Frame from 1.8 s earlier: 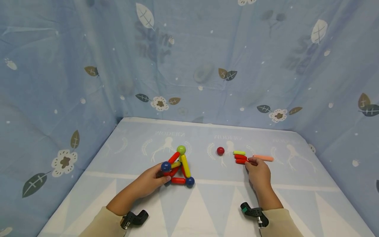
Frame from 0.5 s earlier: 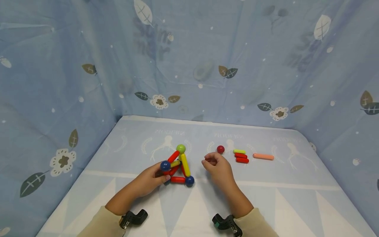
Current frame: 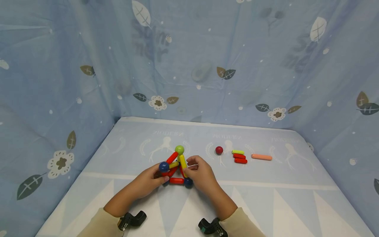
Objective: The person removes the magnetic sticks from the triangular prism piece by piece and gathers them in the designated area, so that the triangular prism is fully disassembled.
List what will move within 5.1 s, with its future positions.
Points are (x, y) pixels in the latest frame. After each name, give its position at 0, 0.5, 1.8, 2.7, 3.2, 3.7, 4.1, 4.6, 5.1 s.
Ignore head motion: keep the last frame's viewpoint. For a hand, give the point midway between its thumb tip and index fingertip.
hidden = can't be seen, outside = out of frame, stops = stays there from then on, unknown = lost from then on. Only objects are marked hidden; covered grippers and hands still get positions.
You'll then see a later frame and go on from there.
long yellow magnetic stick: (184, 165) (184, 166) (188, 163) (198, 164) (212, 160) (231, 158) (244, 157) (257, 161) (261, 162)
right hand: (183, 166) (180, 167) (186, 164) (197, 165) (212, 161) (230, 158) (245, 158) (257, 161) (265, 162)

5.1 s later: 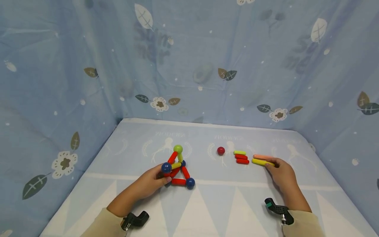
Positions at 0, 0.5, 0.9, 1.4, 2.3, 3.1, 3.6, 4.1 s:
blue magnetic ball: (191, 183) (191, 183) (191, 183) (191, 183) (191, 183) (192, 180) (197, 175) (202, 172)
short red magnetic stick: (179, 182) (179, 182) (179, 182) (179, 182) (179, 182) (180, 180) (186, 179) (192, 177)
short red magnetic stick: (186, 172) (186, 172) (186, 172) (186, 172) (186, 172) (186, 171) (190, 168) (194, 166)
blue magnetic ball: (168, 183) (168, 183) (168, 183) (168, 183) (168, 183) (168, 180) (175, 181) (181, 181)
left hand: (171, 174) (172, 173) (172, 173) (172, 173) (170, 171) (167, 168) (159, 162) (161, 172)
right hand: (267, 163) (273, 162) (276, 161) (277, 161) (207, 171) (185, 182) (191, 178) (197, 173)

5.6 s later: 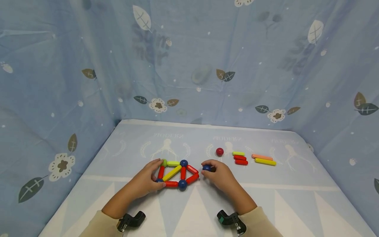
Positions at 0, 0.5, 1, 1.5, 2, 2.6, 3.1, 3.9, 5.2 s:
blue magnetic ball: (207, 169) (214, 155) (216, 146) (211, 153) stops
right hand: (200, 169) (210, 154) (213, 144) (207, 153) (207, 152) (217, 145) (198, 165) (192, 183) (191, 184)

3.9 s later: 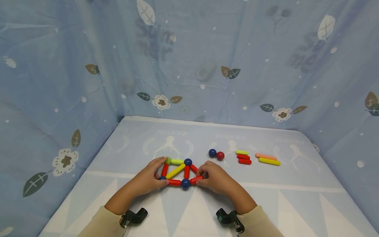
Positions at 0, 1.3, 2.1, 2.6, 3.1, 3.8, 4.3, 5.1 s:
short red magnetic stick: (196, 180) (198, 181) (219, 174) (235, 171) (243, 169) (247, 166) stops
right hand: (195, 181) (193, 182) (215, 174) (231, 171) (243, 169) (249, 166) (250, 166) (226, 163)

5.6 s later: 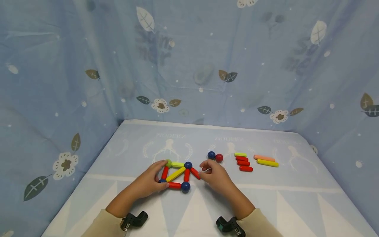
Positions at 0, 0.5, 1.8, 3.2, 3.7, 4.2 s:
short red magnetic stick: (195, 173) (196, 171) (200, 168) (215, 173) (227, 173) (236, 174)
right hand: (197, 171) (190, 172) (192, 169) (211, 172) (224, 172) (237, 173)

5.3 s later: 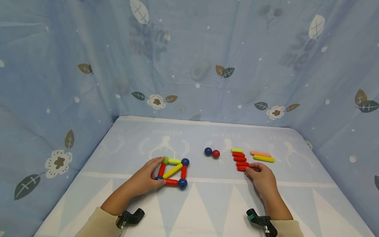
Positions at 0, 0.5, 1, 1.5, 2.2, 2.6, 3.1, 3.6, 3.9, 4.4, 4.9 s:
blue magnetic ball: (182, 184) (182, 184) (182, 184) (182, 184) (183, 183) (183, 183) (185, 183) (191, 178) (200, 167) (206, 161) (209, 160)
right hand: (246, 167) (248, 166) (207, 173) (180, 183) (175, 185) (177, 187) (177, 187) (183, 178) (194, 167) (204, 160) (207, 159)

